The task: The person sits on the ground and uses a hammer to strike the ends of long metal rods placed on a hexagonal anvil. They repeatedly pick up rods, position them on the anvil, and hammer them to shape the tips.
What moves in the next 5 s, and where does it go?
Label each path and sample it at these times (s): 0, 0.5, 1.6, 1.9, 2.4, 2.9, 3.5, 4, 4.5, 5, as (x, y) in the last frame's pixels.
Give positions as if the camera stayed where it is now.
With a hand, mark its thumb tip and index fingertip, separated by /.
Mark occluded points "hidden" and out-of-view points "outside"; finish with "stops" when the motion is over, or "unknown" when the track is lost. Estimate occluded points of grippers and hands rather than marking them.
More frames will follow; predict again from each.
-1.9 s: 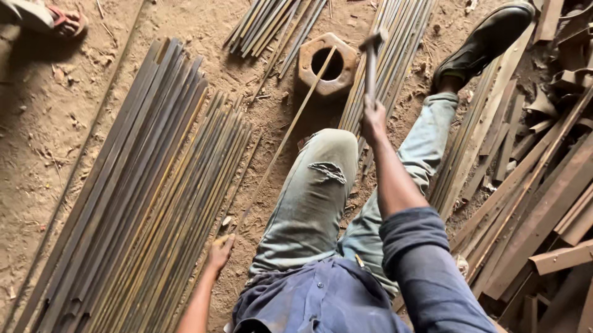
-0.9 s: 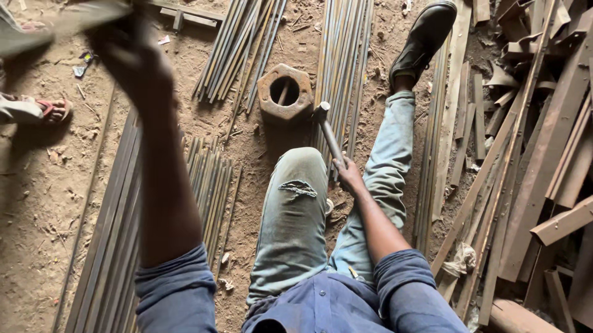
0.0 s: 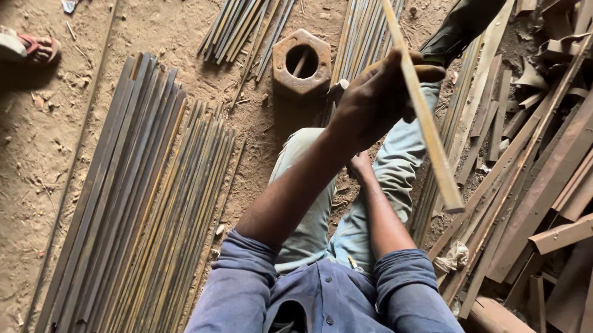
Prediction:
metal hammer: (335, 100) (334, 102) (368, 87) (364, 63) (335, 100) (333, 104) (330, 97) (330, 98) (337, 106) (360, 88)
thin square metal rod: (415, 93) (411, 91) (290, 121) (285, 136) (281, 120) (312, 86) (416, 50) (413, 40) (323, 66) (288, 112)
left hand: (384, 55)/(420, 63) (387, 37)/(428, 71) (245, 234)/(249, 237) (231, 260)/(232, 268) (240, 228)/(240, 234) (295, 149)/(306, 143) (409, 80)/(444, 92) (415, 60)/(438, 94) (313, 105)/(317, 117) (249, 206)/(248, 216)
right hand: (347, 149)/(345, 156) (347, 147)/(347, 154) (368, 129)/(362, 137) (352, 100)/(346, 103) (341, 125)/(344, 137) (336, 134)/(342, 143) (346, 137)/(350, 141) (346, 138)/(350, 142) (341, 141)/(345, 144) (367, 125)/(360, 137)

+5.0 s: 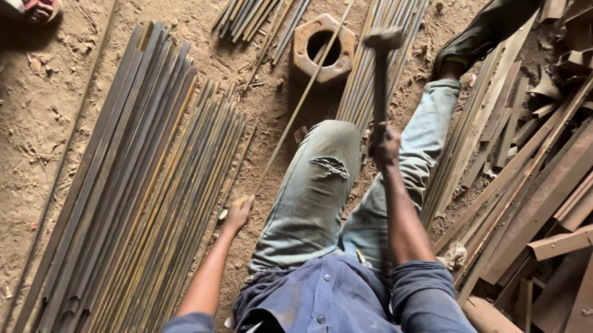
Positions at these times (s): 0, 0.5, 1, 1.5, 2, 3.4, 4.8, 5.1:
metal hammer: (381, 83) (362, 55) (353, 63) (358, 95) (376, 97) (377, 85) (352, 71) (366, 80)
thin square metal rod: (301, 102) (291, 116) (285, 126) (314, 72) (353, 54) (498, 42) (283, 134) (291, 121)
left hand: (253, 195)/(251, 205) (236, 223)/(236, 227) (217, 248)/(215, 248) (266, 181)/(263, 176) (317, 147)/(318, 149) (476, 81)/(494, 129) (215, 251)/(214, 243) (229, 236)/(223, 236)
right hand: (384, 123)/(374, 134) (370, 91)/(363, 105) (366, 94)/(363, 101) (359, 120)/(364, 131) (378, 120)/(379, 139) (443, 95)/(468, 91) (364, 97)/(363, 105) (369, 110)/(368, 120)

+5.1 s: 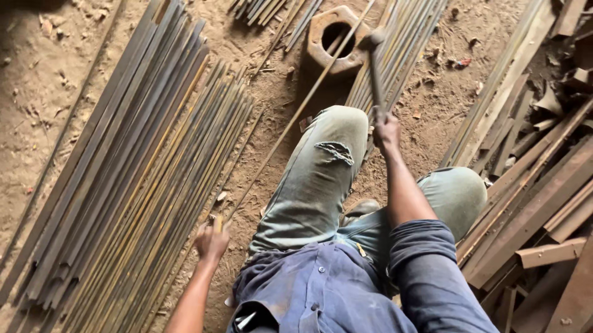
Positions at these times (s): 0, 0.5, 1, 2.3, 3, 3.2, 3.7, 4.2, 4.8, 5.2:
metal hammer: (375, 77) (357, 90) (349, 85) (394, 62) (373, 81) (357, 86) (357, 85) (353, 82) (354, 84) (369, 84)
thin square metal rod: (298, 113) (337, 64) (481, 33) (310, 91) (312, 102) (311, 86) (433, 65) (495, 53) (496, 33) (358, 69)
left hand: (229, 221)/(223, 221) (313, 110)/(320, 122) (467, 61)/(499, 75) (268, 176)/(267, 180) (255, 205)/(255, 208) (271, 167)/(271, 173) (415, 145)/(441, 97) (478, 91)/(522, 122) (495, 59)/(525, 98) (333, 131)/(339, 133)
right hand: (377, 107)/(374, 117) (361, 118)/(364, 125) (366, 116)/(364, 122) (389, 101)/(381, 114) (365, 121)/(372, 121) (366, 121)/(368, 124) (364, 129)/(372, 130) (365, 132)/(374, 132) (365, 133)/(371, 133) (366, 126)/(367, 125)

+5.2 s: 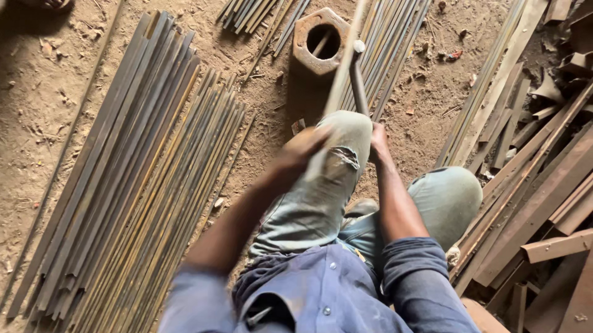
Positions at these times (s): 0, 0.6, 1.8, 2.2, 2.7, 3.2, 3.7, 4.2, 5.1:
metal hammer: (358, 86) (401, 53) (355, 96) (360, 96) (354, 97) (355, 94) (358, 95) (350, 90) (348, 90)
thin square metal rod: (341, 74) (328, 55) (324, 63) (325, 80) (322, 62) (300, 91) (332, 59) (457, 37) (457, 24)
left hand: (320, 137)/(327, 138) (310, 96)/(311, 112) (250, 211)/(253, 221) (277, 167)/(270, 170) (281, 136)/(280, 134) (248, 202)/(245, 216) (320, 104)/(327, 105) (457, 84)/(495, 82) (462, 39)/(491, 78)
right hand: (357, 128)/(358, 126) (374, 111)/(386, 111) (363, 129)/(363, 126) (362, 133)/(367, 132) (351, 135)/(362, 133) (353, 136)/(362, 132) (359, 137)/(366, 130) (358, 134)/(365, 127) (355, 135)/(360, 128)

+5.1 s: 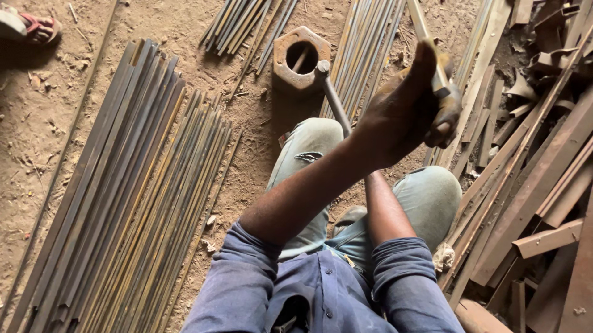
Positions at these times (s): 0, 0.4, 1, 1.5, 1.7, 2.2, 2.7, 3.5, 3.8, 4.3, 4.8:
metal hammer: (334, 100) (342, 101) (346, 98) (352, 102) (349, 103) (331, 110) (363, 132) stops
thin square metal rod: (423, 35) (302, 65) (272, 115) (238, 147) hidden hidden hidden hidden hidden hidden hidden
small bunch of thin metal rods: (472, 51) (472, 51) (472, 51) (472, 51) (472, 51) (472, 51) (472, 51) (461, 111) (465, 107) (459, 101) (460, 85)
left hand: (417, 50)/(451, 86) (279, 125)/(275, 143) (257, 194)/(244, 183) (219, 201)/(221, 206) (177, 244)/(173, 244) (205, 232)/(177, 212) (162, 182)/(117, 177) (330, 147)/(332, 114) (348, 168)/(346, 133) (370, 204)/(357, 182) (370, 194)/(359, 190)
right hand: (344, 144)/(350, 137) (344, 141)/(351, 136) (351, 141)/(352, 140) (353, 141)/(358, 142) (352, 142)/(357, 143) (330, 143)/(340, 147) (347, 144)/(367, 138) (390, 175)/(409, 176) (393, 175)/(410, 175) (381, 160)/(390, 160) (378, 151)/(381, 152)

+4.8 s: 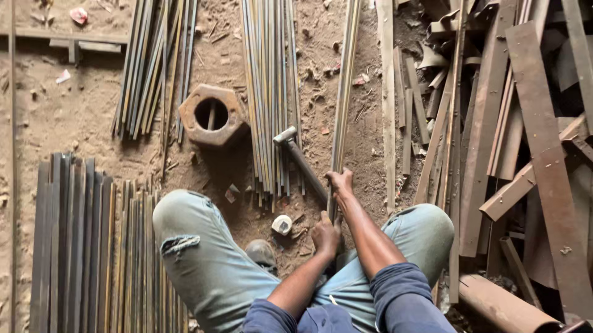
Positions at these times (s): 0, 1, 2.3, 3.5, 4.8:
metal hammer: (303, 165) (303, 165) (284, 160) (286, 175) (266, 109)
thin square metal rod: hidden (278, 105) (177, 121) (168, 93) (204, 134)
small bunch of thin metal rods: (343, 106) (324, 109) stops
left hand: (338, 217)/(326, 218) (279, 188)/(280, 192) (192, 212)/(202, 204) (182, 105)/(215, 123) (207, 183)/(215, 193)
right hand: (326, 172)/(330, 171) (332, 156)/(336, 144) (283, 182)/(286, 172) (286, 190)/(291, 168) (275, 157)/(272, 154)

